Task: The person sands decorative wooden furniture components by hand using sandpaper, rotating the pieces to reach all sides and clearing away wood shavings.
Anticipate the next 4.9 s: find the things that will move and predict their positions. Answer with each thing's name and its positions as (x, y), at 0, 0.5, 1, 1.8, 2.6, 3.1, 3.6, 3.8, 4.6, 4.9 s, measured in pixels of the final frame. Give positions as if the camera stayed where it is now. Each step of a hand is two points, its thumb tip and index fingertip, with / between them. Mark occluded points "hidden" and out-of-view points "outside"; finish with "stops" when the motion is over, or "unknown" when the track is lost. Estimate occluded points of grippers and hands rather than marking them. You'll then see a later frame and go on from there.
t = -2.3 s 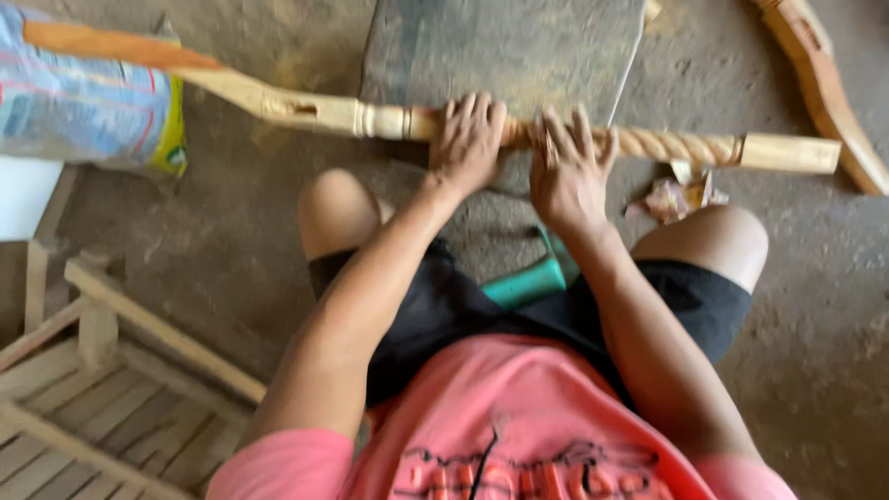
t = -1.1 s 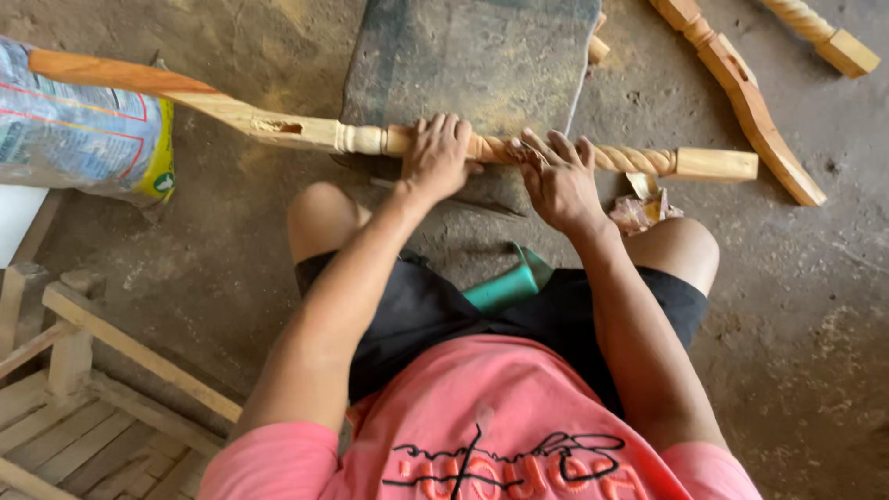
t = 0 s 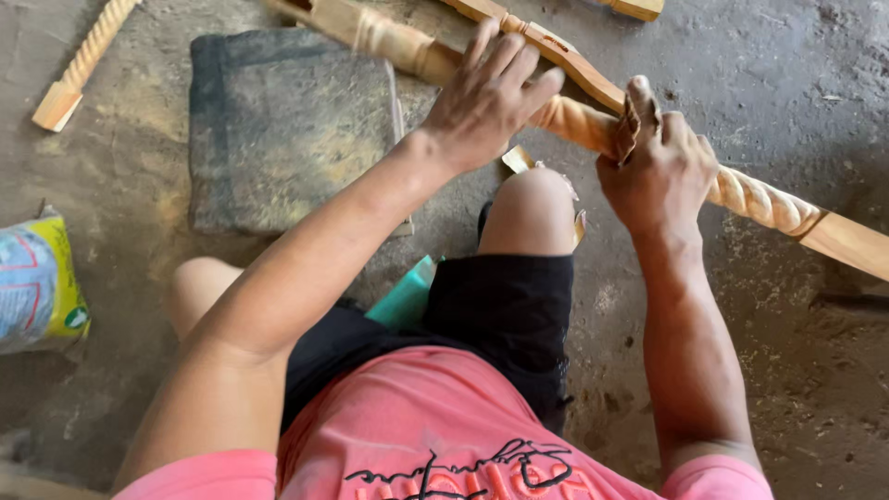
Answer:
long curved wooden chair leg with spiral carving and reddish tip: (493, 86) (499, 8) (473, 23) outside stops
long curved pale wooden chair leg with spiral carving: (92, 49) (92, 49) (92, 49) (92, 49) (131, 94) (155, 123) outside outside outside (277, 127)
folded piece of brown sandpaper: (629, 125) (564, 45) (539, 26) (314, 10) (232, 105) (211, 85) (168, 30) (226, 34) (605, 59) (651, 50)
wooden stool with dark gray top: (294, 132) (294, 132) (275, 103) (328, 129) (324, 144) (329, 134) (320, 164) stops
left hand: (517, 76)/(551, 71) (350, 23)/outside (343, 27)/(316, 13) (294, 50)/(276, 44) unknown
right hand: (624, 148)/(642, 87) (541, 68)/(556, 53) (530, 31)/(536, 13) (293, 17)/(301, 8) (230, 114)/(232, 104) (209, 97)/(208, 83) (149, 44)/(162, 49) (135, 48)/(138, 84) (571, 158)/(577, 103) (631, 102)/(628, 41)

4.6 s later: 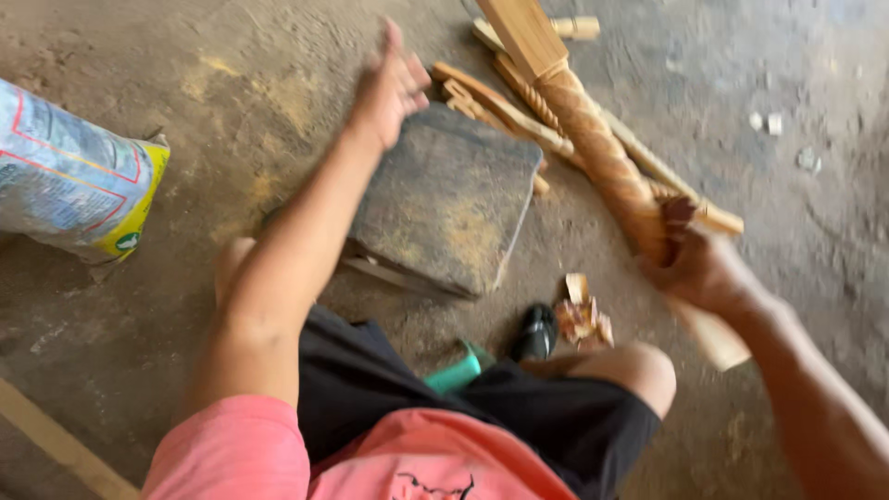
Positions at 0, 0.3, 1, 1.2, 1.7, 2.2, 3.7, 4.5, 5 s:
long curved pale wooden chair leg with spiral carving: (542, 62) (486, 166) (499, 229) (498, 220) (502, 210) (474, 225) (474, 225) (482, 218) (471, 221)
folded piece of brown sandpaper: (676, 219) (697, 230) (654, 226) (651, 207) (650, 200) (431, 245) (444, 201) (453, 202) (462, 212)
left hand: (389, 32)/(414, 51) (318, 84)/(347, 77) (391, 242)/(364, 211) (371, 255)/(351, 211) (387, 253)/(371, 211) (442, 279)/(427, 247) (279, 380)/(296, 375) (290, 361)/(277, 326) (342, 290)/(301, 253)
right hand: (635, 265)/(649, 237) (674, 255)/(685, 219) (649, 244)/(650, 218) (650, 229)/(653, 205) (621, 224)/(642, 196) (428, 267)/(431, 254) (459, 196)/(471, 194) (458, 206)/(472, 208) (459, 213)/(468, 219)

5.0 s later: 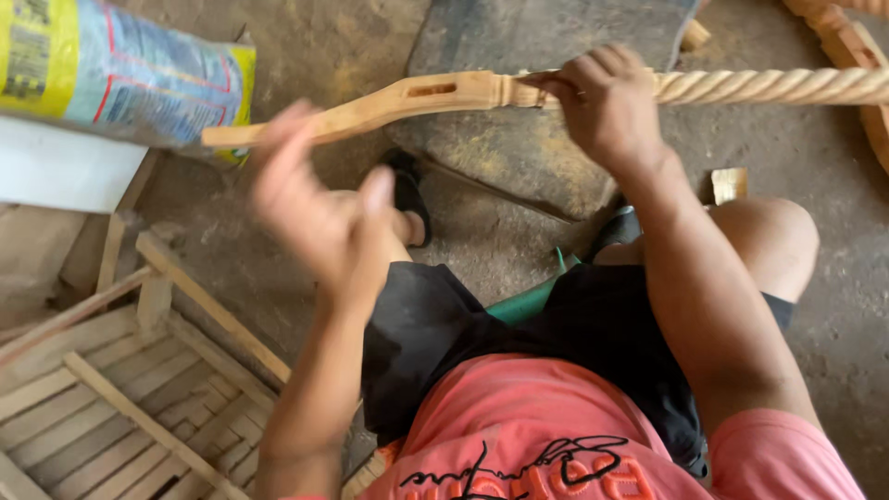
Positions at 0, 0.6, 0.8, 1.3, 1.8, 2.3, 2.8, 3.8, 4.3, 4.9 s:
long curved pale wooden chair leg with spiral carving: (556, 90) (583, 93) (583, 93) (547, 98) (559, 101) (564, 106) (596, 113) (667, 88) (794, 273) (780, 421)
folded piece of brown sandpaper: (545, 81) (513, 119) (518, 113) (577, 110) (583, 133) (573, 142) (542, 122) (562, 64) outside outside
left hand: (392, 183)/(342, 137) (505, 150)/(499, 141) (533, 161)/(521, 129) (401, 138)/(359, 90) (433, 156)/(414, 106) (342, 167)/(302, 132) (543, 127)/(539, 132) (583, 68)/(576, 64) outside outside
right hand: (541, 82)/(552, 90) (520, 134)/(537, 121) (516, 132)/(522, 135) (592, 96)/(598, 86) (597, 116)/(609, 101) (585, 125)/(597, 118) (610, 123)/(617, 74) (667, 277)/(695, 256) (671, 419)/(689, 430) (588, 427)/(610, 426)

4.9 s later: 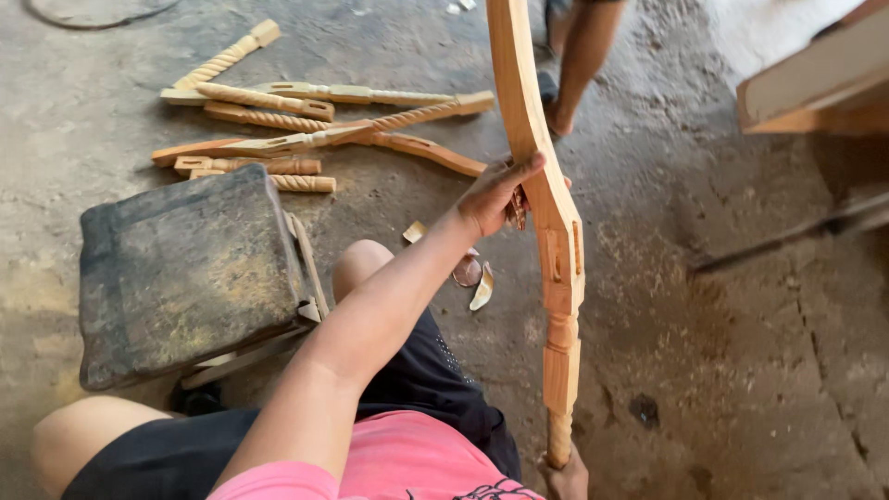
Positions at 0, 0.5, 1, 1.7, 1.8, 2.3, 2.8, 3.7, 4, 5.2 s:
long curved pale wooden chair leg with spiral carving: (561, 326) (585, 309) (557, 306) (494, 321) (487, 310) (400, 253) (346, 225) (282, 197) (253, 229) (217, 237)
folded piece of brown sandpaper: (517, 208) (567, 251) (516, 198) (336, 212) (319, 219) (205, 323) (98, 441) (61, 456) (143, 437) (212, 351)
left hand: (528, 153)/(549, 164) (608, 219)/(597, 214) (560, 212)/(541, 191) (379, 201)/(367, 192) (360, 202)/(348, 193) (170, 269)/(170, 265) (15, 413)/(79, 406) outside (69, 425)/(82, 426) (178, 335)/(203, 334)
right hand: (536, 453)/(552, 434) (537, 440)/(545, 439) (555, 438)/(559, 430) (545, 411)/(554, 397) (545, 394)/(557, 377) (468, 259)/(479, 238) (435, 202)/(437, 177) (382, 156)/(382, 136) (316, 188)/(308, 172) (235, 350)/(218, 318)

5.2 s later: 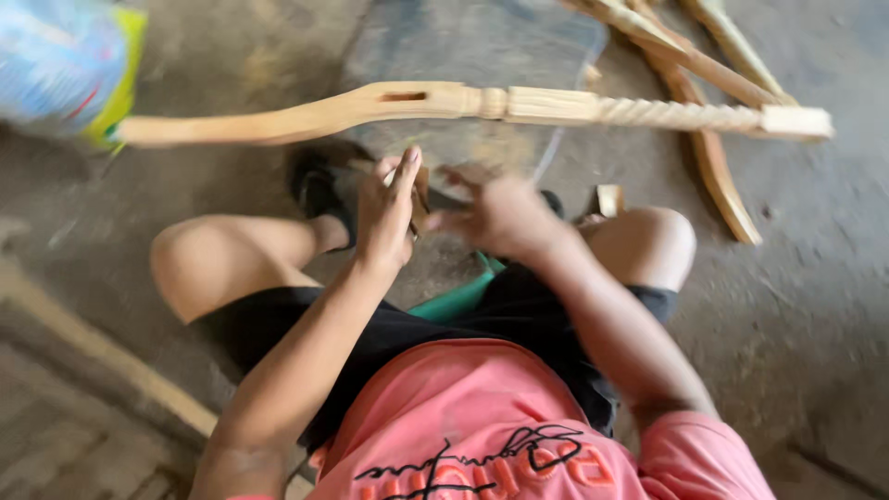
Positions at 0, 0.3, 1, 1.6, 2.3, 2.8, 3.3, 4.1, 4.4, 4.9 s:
long curved pale wooden chair leg with spiral carving: (535, 106) (535, 106) (535, 106) (535, 106) (526, 191) outside outside outside outside outside
folded piece of brown sandpaper: (418, 194) (445, 174) (440, 192) (457, 185) (655, 200) (814, 212) hidden hidden (710, 27) (801, 139)
left hand: (410, 155)/(418, 169) (451, 182)/(449, 184) (424, 190)/(432, 159) (473, 202)/(469, 181) (436, 183)/(455, 186) (842, 228)/(837, 231) (698, 128)/(704, 115) (574, 106)/(571, 99) (714, 47)/(712, 35) (806, 154)/(799, 133)
right hand: (444, 218)/(453, 174) (454, 204)/(455, 189) (449, 183)/(456, 195) (508, 203)/(512, 182) (623, 313)/(623, 307) outside outside outside outside outside

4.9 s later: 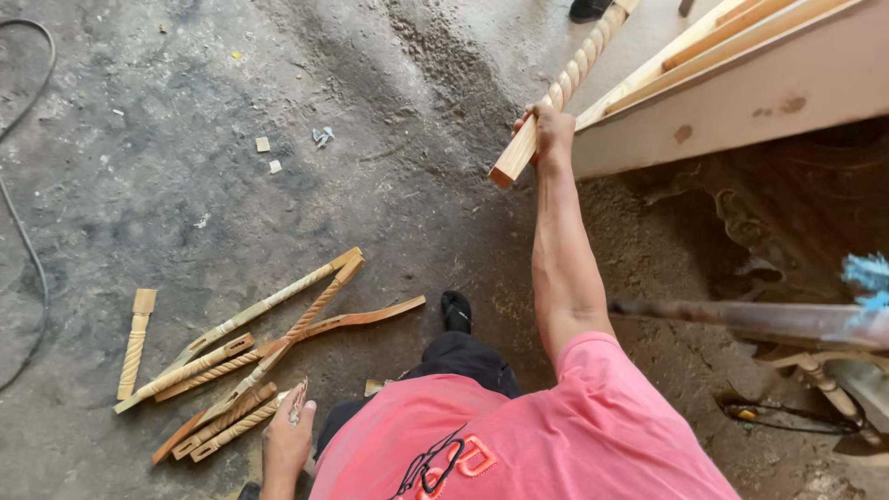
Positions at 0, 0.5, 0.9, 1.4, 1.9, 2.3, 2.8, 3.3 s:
long curved pale wooden chair leg with spiral carving: (590, 49) (642, 25) (665, 3) (660, 13) (625, 10) outside (683, 48) (699, 19)
folded piece of brown sandpaper: (299, 400) (289, 334) (373, 229) hidden hidden hidden (252, 425) (247, 409)
left hand: (308, 405)/(297, 388) (305, 335)/(293, 318) (366, 245)/(376, 206) outside unknown
right hand: (533, 106)/(528, 110) (538, 155)/(536, 162) (545, 176)/(545, 181) (543, 211)/(550, 210) (551, 226)/(556, 223) (571, 153)/(570, 156) (602, 115)/(601, 121) (686, 26)/(668, 33)

